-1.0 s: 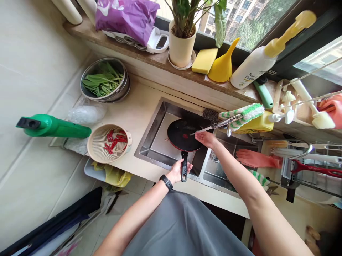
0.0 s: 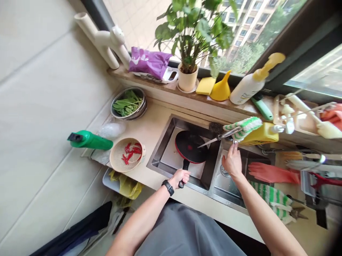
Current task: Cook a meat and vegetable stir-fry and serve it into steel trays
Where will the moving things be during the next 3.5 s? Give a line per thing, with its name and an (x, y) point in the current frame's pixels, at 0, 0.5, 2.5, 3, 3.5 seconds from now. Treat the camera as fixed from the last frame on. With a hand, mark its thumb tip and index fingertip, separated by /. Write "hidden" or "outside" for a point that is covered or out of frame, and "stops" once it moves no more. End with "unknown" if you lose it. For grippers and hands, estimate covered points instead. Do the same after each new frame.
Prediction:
right hand: (224, 156)/(233, 143) (209, 169)/(207, 160) outside unknown

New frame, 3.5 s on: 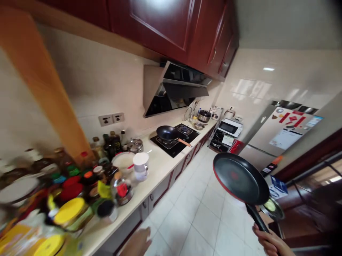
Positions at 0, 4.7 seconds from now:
black frying pan with red exterior: (239, 178) (184, 125)
left hand: (161, 228)/(162, 227) (189, 135)/(188, 135)
right hand: (254, 227)/(256, 230) (183, 141)/(185, 140)

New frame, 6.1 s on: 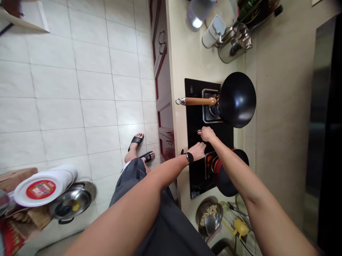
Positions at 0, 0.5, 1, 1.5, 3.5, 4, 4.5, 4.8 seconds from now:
black frying pan with red exterior: (232, 171) (232, 171) (232, 171) (232, 171) (250, 189) (247, 186) (261, 176) (261, 176)
glass oil dispenser with yellow lid: (237, 226) (237, 226) (237, 226) hidden hidden (241, 228) (239, 188) (237, 155)
left hand: (204, 151)/(203, 151) (205, 152)/(203, 152) (205, 152)/(202, 152) (206, 153)/(203, 153) (210, 191)/(208, 184) (207, 191)/(205, 182) (211, 122)/(212, 113) (197, 105)/(195, 104)

